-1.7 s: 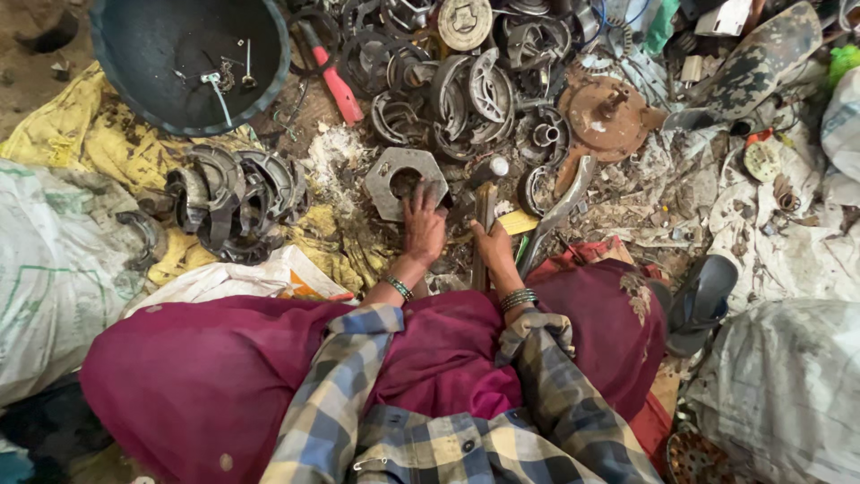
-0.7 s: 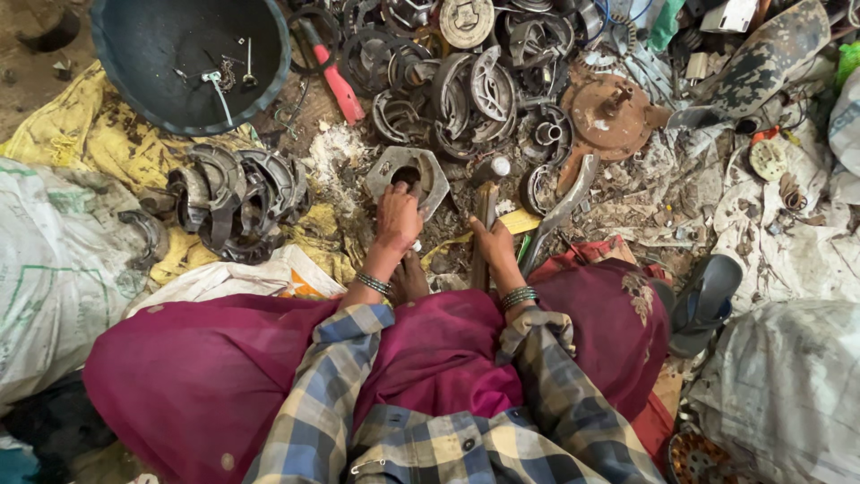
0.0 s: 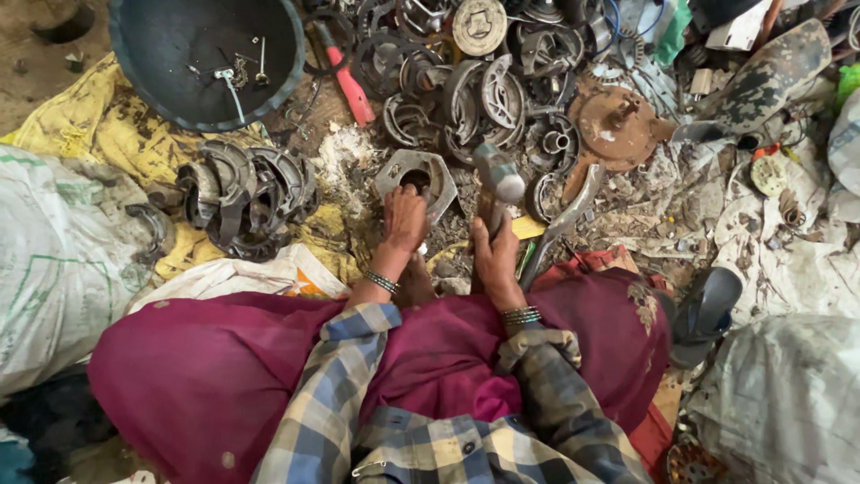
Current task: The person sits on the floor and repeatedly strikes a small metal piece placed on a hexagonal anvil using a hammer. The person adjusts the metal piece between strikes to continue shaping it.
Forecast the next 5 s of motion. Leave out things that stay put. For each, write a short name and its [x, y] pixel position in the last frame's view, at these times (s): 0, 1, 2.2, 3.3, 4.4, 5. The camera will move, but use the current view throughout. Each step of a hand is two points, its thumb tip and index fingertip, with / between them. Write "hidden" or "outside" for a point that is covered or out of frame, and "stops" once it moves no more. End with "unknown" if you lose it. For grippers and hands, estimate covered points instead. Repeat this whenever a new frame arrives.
hammer: [496, 196] [479, 190] [468, 200] [499, 192] [544, 188] [515, 186]
right hand: [477, 224]/[486, 216] [470, 213]/[476, 212] [463, 221]/[476, 227] [480, 222]/[490, 213] [522, 213]/[522, 202] [503, 215]/[504, 218]

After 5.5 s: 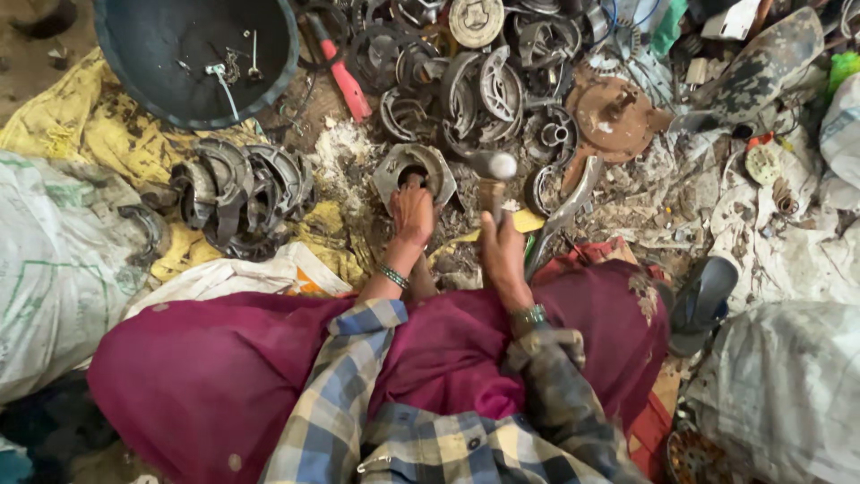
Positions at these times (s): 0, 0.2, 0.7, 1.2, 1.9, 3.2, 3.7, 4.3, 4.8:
hammer: [492, 191] [556, 196] [509, 190] [481, 202] [495, 197] [504, 196] [486, 201] [480, 212] [519, 212]
left hand: [441, 201]/[424, 181] [442, 214]/[435, 200] [439, 211]/[430, 197] [434, 214]/[431, 207] [436, 205]/[429, 200] [439, 199]/[431, 185] [452, 206]/[439, 199] [426, 205]/[425, 201] [427, 188]/[421, 174]
right hand: [485, 214]/[490, 220] [527, 224]/[522, 219] [500, 215]/[504, 220] [475, 219]/[487, 222] [490, 221]/[497, 226] [499, 222]/[502, 224] [482, 222]/[489, 226] [475, 228]/[489, 229] [528, 205]/[508, 214]

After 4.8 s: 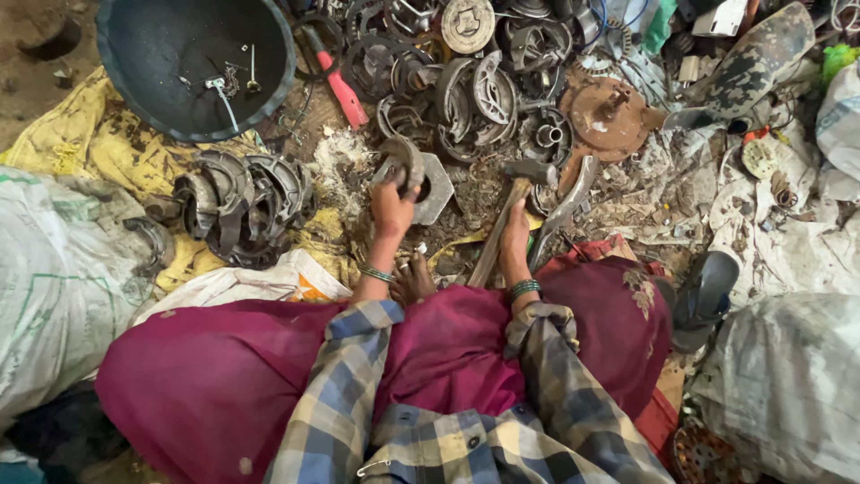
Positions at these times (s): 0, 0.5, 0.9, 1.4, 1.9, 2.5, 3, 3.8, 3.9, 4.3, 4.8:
hammer: [511, 208] [501, 214] [501, 214] [503, 216] [520, 206] [607, 152] stops
curved metal brake shoe: [407, 160] [405, 183] [407, 180] [411, 177] [411, 173] [417, 173] [417, 170] [410, 179] [409, 179] [413, 182] [419, 190]
curved machete blade: [564, 208] [564, 208] [564, 208] [564, 208] [564, 208] [564, 208] [564, 208] [579, 220] [578, 222] [591, 252] [469, 174]
left hand: [418, 188]/[411, 174] [394, 205]/[393, 184] [389, 184]/[386, 168] [403, 195]/[395, 170] [402, 196]/[394, 172] [405, 195]/[397, 168] [405, 194]/[398, 165] [409, 201]/[396, 170] [409, 200]/[394, 170] [410, 201]/[394, 176] [408, 206]/[405, 182]
right hand: [519, 202]/[500, 211] [507, 212]/[520, 207] [551, 217]/[561, 216] [481, 234]/[510, 229] [523, 207]/[516, 207] [638, 173]/[608, 152] [629, 154]/[610, 138] [533, 236]/[547, 236] [539, 251]/[543, 242] [569, 234]/[561, 238] [471, 242]/[486, 233]

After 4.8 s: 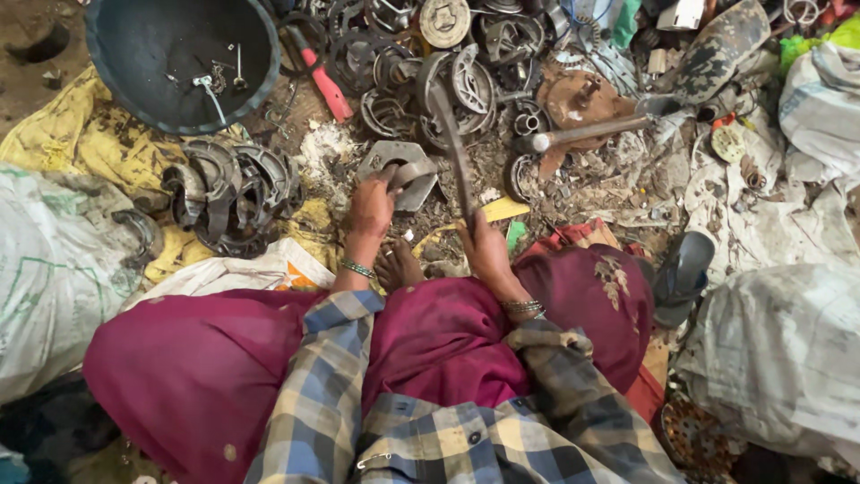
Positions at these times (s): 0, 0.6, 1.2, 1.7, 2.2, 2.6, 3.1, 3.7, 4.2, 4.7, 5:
curved machete blade: [453, 145] [431, 153] [443, 148] [433, 148] [433, 144] [617, 154] [620, 141] [562, 136] [590, 164] [603, 142] [447, 114]
left hand: [397, 191]/[393, 168] [401, 195]/[398, 175] [395, 191]/[395, 170] [392, 189]/[399, 175] [399, 185]/[404, 177] [397, 196]/[401, 174] [401, 194]/[403, 177] [400, 200]/[403, 180] [399, 193]/[404, 174] [406, 198]/[407, 179] [403, 187]/[411, 176]
right hand: [459, 223]/[473, 214] [450, 225]/[460, 215] [460, 222]/[471, 212] [450, 220]/[463, 204] [457, 214]/[466, 203] [490, 190]/[495, 187] [495, 189]/[501, 187] [478, 196]/[483, 196] [489, 192]/[495, 189] [489, 188]/[497, 196] [466, 202]/[475, 193]

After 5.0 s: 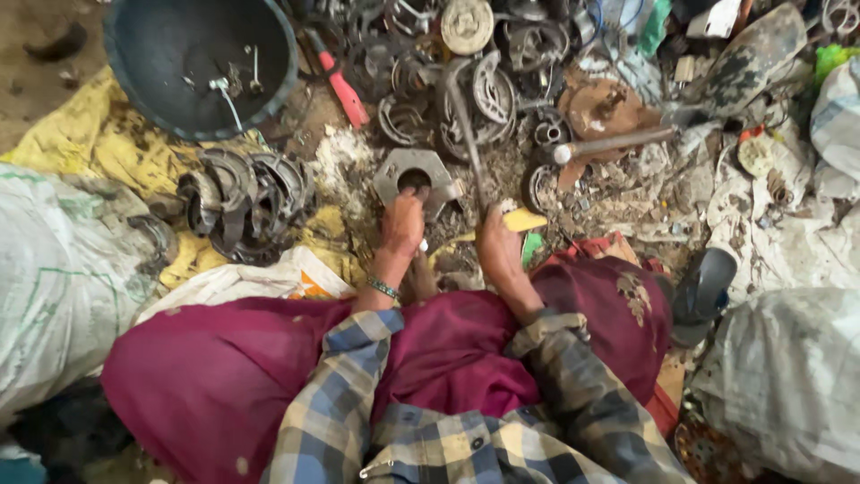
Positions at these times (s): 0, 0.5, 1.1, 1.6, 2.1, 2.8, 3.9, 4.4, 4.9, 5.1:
curved machete blade: [468, 141] [461, 186] [449, 170] [453, 167] [462, 167] [504, 137] [483, 138] [484, 137] [465, 147] [502, 182]
left hand: [417, 202]/[426, 191] [409, 207]/[408, 186] [410, 211]/[412, 193] [415, 208]/[416, 199] [415, 200]/[412, 186] [417, 201]/[416, 195] [414, 205]/[417, 189] [420, 216]/[416, 205] [411, 200]/[405, 207] [416, 214]/[410, 209]
right hand: [482, 219]/[491, 210] [478, 234]/[487, 227] [475, 238]/[487, 229] [475, 231]/[485, 222] [478, 236]/[487, 230] [497, 228]/[511, 217] [485, 225]/[499, 217] [486, 222]/[500, 213] [483, 230]/[494, 219] [476, 230]/[493, 221]

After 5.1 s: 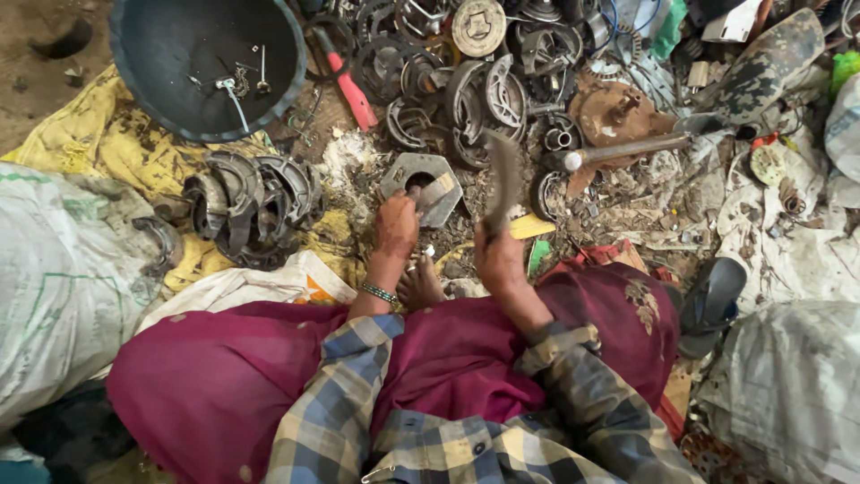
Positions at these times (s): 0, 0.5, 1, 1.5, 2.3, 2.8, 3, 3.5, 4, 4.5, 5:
curved machete blade: [504, 181] [530, 194] [540, 200] [490, 184] [468, 156] [487, 146] [455, 158] [442, 170] [458, 179] [458, 158] [491, 151]
left hand: [417, 212]/[410, 207] [416, 211]/[412, 194] [412, 191]/[409, 199] [412, 208]/[414, 193] [417, 207]/[409, 184] [414, 204]/[418, 183] [411, 208]/[418, 185] [415, 208]/[418, 185] [418, 209]/[412, 190] stops

